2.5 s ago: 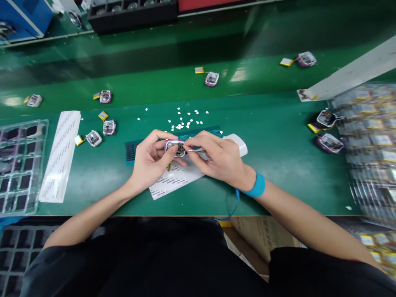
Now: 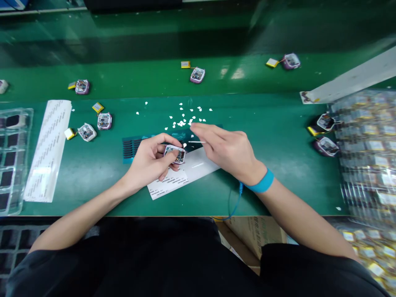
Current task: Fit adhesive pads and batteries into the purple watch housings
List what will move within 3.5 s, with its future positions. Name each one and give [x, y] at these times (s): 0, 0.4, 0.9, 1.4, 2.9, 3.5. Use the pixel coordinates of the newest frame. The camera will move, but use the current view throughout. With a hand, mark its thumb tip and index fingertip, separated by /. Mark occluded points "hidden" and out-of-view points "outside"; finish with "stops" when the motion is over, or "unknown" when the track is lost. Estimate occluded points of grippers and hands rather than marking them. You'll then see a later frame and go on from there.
purple watch housing: [175, 154] [174, 152] [176, 156] [178, 156] [164, 173] [170, 160]
metal tweezers: [200, 142] [196, 159] [192, 164] [210, 141] [198, 144] [221, 121]
left hand: [185, 153]/[181, 150] [182, 151]/[176, 144] [180, 153]/[178, 152] [183, 156]/[182, 150] [161, 170]/[162, 174] [176, 161]/[179, 159]
right hand: [204, 137]/[186, 131] [199, 146]/[182, 144] [196, 151]/[177, 146] [181, 153]/[180, 154] [184, 148]/[187, 159] [214, 113]/[203, 130]

